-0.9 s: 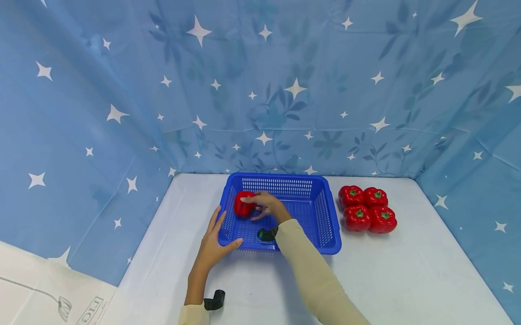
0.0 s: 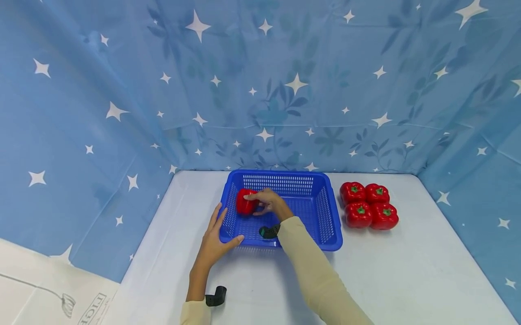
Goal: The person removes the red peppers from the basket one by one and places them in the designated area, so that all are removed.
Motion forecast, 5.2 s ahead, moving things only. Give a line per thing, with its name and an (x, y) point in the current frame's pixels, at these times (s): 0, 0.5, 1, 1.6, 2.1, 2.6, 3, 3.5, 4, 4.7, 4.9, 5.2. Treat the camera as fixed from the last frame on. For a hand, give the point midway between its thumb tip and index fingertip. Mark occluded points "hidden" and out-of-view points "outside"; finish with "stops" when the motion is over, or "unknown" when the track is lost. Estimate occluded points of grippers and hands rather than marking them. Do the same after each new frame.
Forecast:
red bell pepper: (247, 202) (254, 197) (255, 195) (259, 193) (265, 183) (275, 177) (286, 174) (301, 178) (323, 185) (347, 206) (356, 214) (366, 227)
right hand: (254, 197) (257, 193) (260, 189) (262, 185) (269, 174) (281, 167) (295, 164) (310, 168) (332, 179) (354, 201) (363, 209) (372, 222)

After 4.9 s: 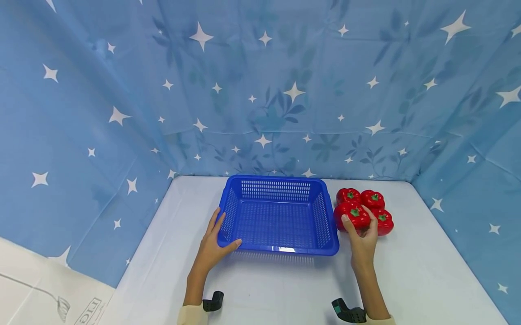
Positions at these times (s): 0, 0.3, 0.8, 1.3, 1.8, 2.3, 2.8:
red bell pepper: (352, 218) (361, 230) (366, 240) stops
right hand: (358, 213) (367, 226) (374, 236) (372, 239) (371, 238) (372, 240) (375, 241)

